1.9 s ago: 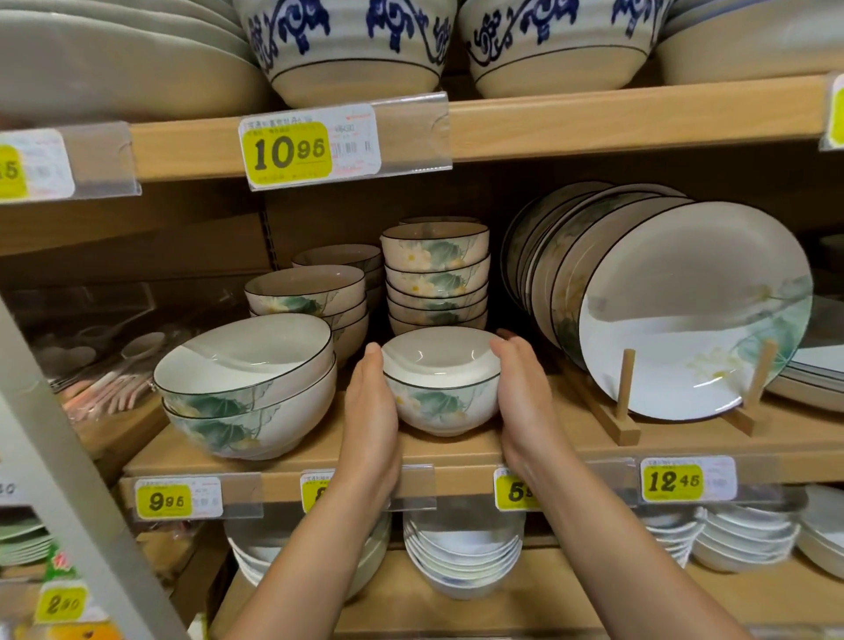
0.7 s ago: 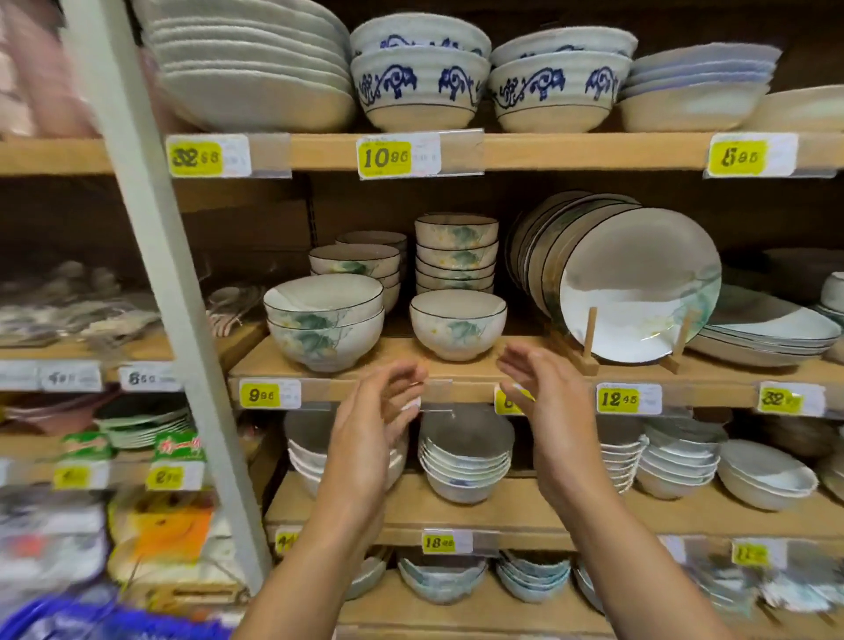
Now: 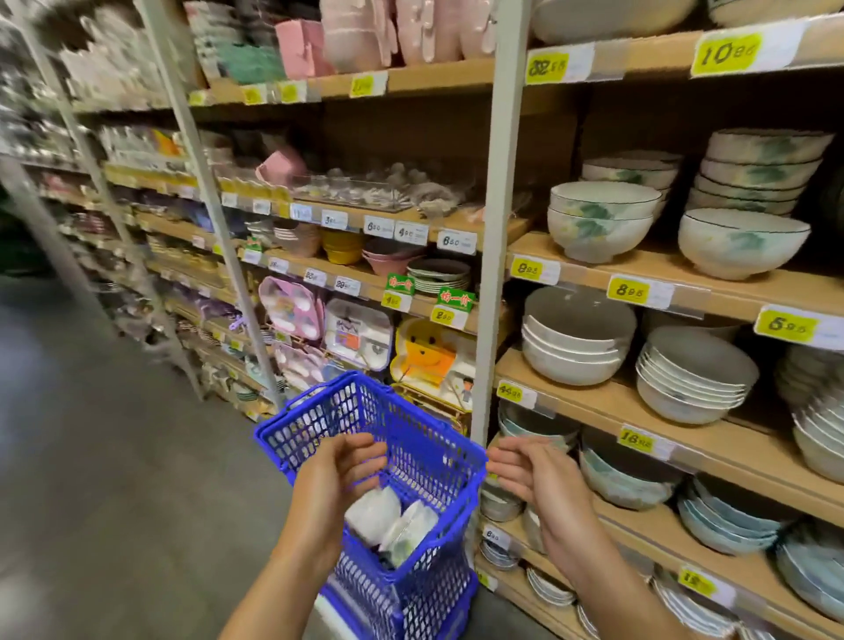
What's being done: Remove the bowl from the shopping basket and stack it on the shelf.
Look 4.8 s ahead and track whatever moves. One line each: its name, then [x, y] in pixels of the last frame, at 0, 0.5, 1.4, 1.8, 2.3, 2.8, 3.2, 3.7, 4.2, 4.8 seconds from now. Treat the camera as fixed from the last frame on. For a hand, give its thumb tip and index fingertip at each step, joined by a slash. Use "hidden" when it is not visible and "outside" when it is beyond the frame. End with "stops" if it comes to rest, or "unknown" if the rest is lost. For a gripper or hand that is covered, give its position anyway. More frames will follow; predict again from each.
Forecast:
white bowl with green floral pattern: [365, 516] [365, 516] [365, 516] [357, 512] [361, 507] [382, 404] [396, 350] [471, 383] [643, 449] [800, 343]
left hand: [344, 441]/[374, 443] [180, 467]/[204, 469] [320, 411]/[325, 417] [348, 478]/[347, 492] [350, 483]/[348, 499] [359, 385]/[375, 378] [372, 329]/[389, 313] [441, 356]/[467, 335] [597, 403]/[631, 386] [747, 314]/[771, 295]
right hand: [520, 445]/[495, 448] [365, 454]/[349, 457] [373, 452]/[366, 454] [365, 488]/[382, 482] [372, 483]/[387, 469] [388, 405]/[397, 389] [399, 358]/[415, 336] [487, 409]/[498, 362] [696, 502]/[713, 431] outside

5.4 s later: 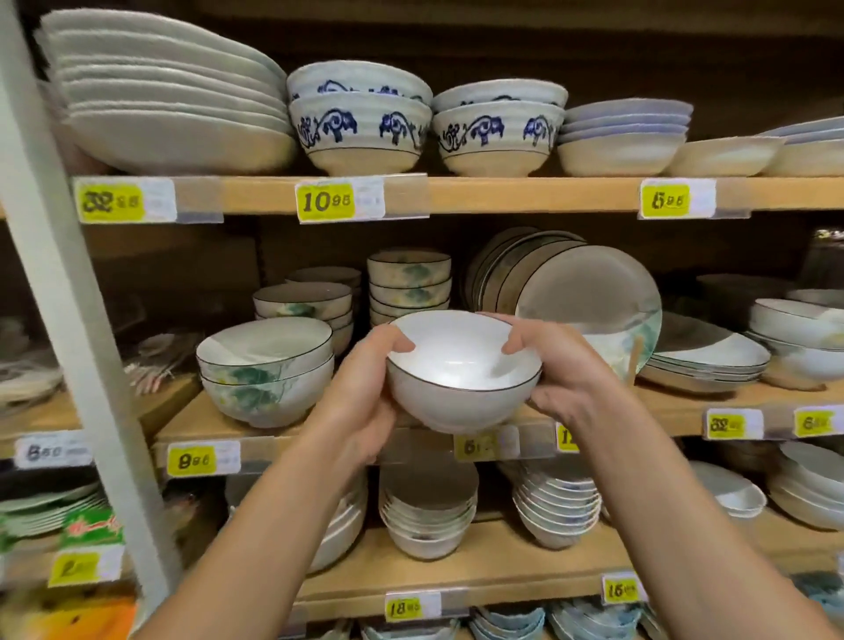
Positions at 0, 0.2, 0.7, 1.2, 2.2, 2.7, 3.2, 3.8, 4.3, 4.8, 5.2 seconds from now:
white bowl with green floral pattern: [463, 369] [472, 360] [458, 326] [420, 311] [414, 337] stops
left hand: [410, 355]/[425, 333] [419, 340]/[443, 327] [402, 299]/[415, 296] [358, 271]/[364, 286] [349, 311]/[357, 315] [353, 269]/[381, 270] [183, 428]/[233, 409] outside outside outside outside
right hand: [506, 361]/[472, 324] [488, 332]/[448, 316] [492, 306]/[477, 287] [470, 287]/[449, 292] [475, 305]/[453, 319] [480, 273]/[454, 272] [383, 372]/[357, 367] outside outside outside outside

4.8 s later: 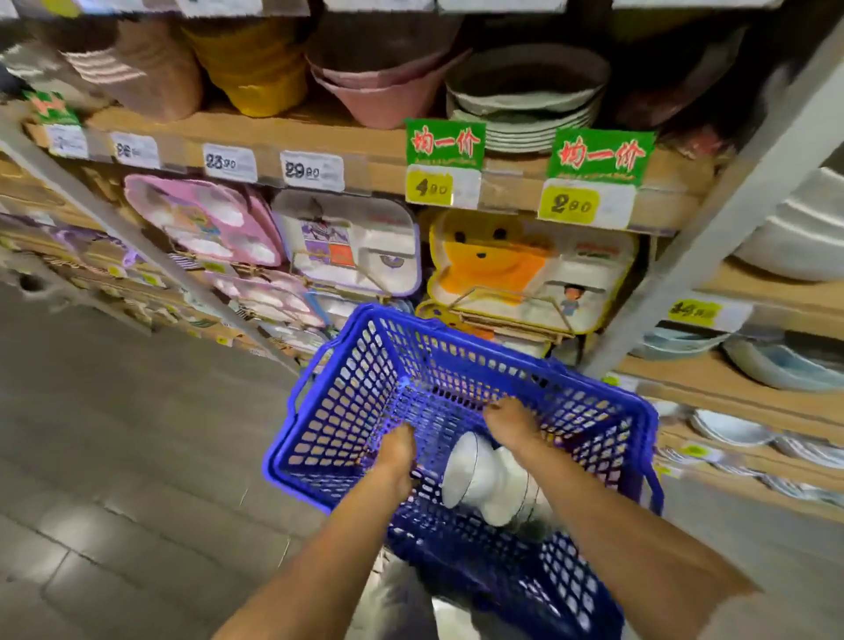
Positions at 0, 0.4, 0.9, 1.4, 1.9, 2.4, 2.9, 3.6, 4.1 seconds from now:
white bowl with green floral pattern: [470, 471] [467, 473] [465, 455] [451, 390] [484, 340] outside hidden hidden hidden
left hand: [410, 431]/[422, 440] [454, 468]/[440, 476] [458, 484]/[460, 486] [425, 398]/[437, 378] [441, 331]/[462, 288] outside unknown
right hand: [489, 411]/[486, 427] [476, 432]/[485, 440] [486, 438]/[485, 413] [485, 392]/[483, 371] [537, 356]/[537, 315] outside unknown

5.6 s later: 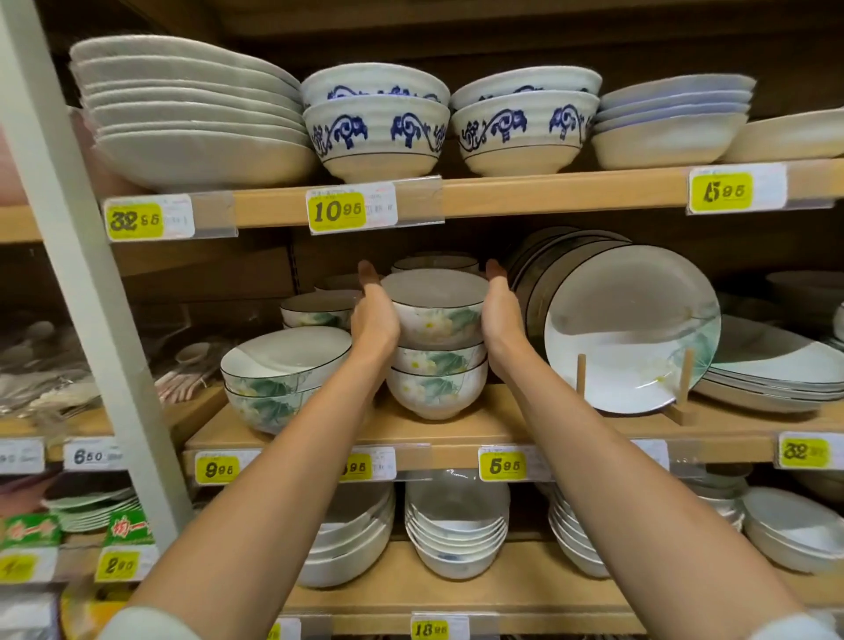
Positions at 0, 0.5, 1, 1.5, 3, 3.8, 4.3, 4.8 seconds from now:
white bowl with green floral pattern: [437, 307] [435, 326] [438, 324] [427, 327] stops
left hand: [354, 257]/[382, 285] [362, 294]/[388, 311] [367, 280]/[384, 288] [200, 472]/[253, 445] outside outside outside outside
right hand: [493, 257]/[464, 279] [485, 298]/[456, 314] [493, 280]/[474, 298] [440, 379]/[412, 359] outside outside outside outside

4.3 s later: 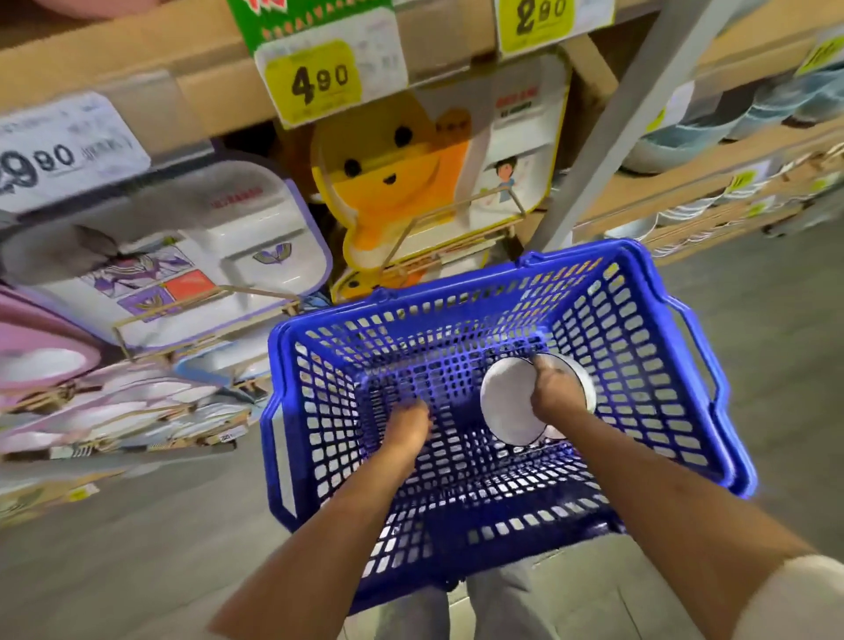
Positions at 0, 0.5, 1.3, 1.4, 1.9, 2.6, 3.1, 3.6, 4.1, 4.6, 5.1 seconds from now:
white bowl with green floral pattern: [516, 400] [491, 344] outside outside hidden hidden hidden hidden hidden hidden hidden
left hand: [423, 405]/[434, 413] [430, 340]/[438, 327] unknown
right hand: [544, 388]/[537, 354] [558, 351]/[519, 316] unknown

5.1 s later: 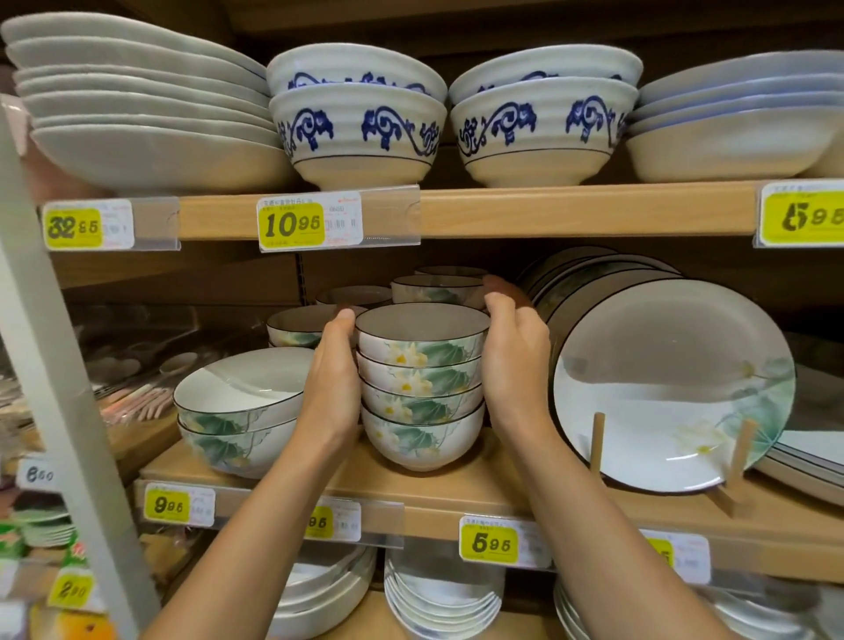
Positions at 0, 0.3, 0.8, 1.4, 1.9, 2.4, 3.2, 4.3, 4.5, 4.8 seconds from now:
left hand: [350, 305]/[377, 304] [276, 346]/[320, 308] outside unknown
right hand: [490, 295]/[472, 333] [493, 338]/[473, 301] outside outside outside outside outside outside outside outside

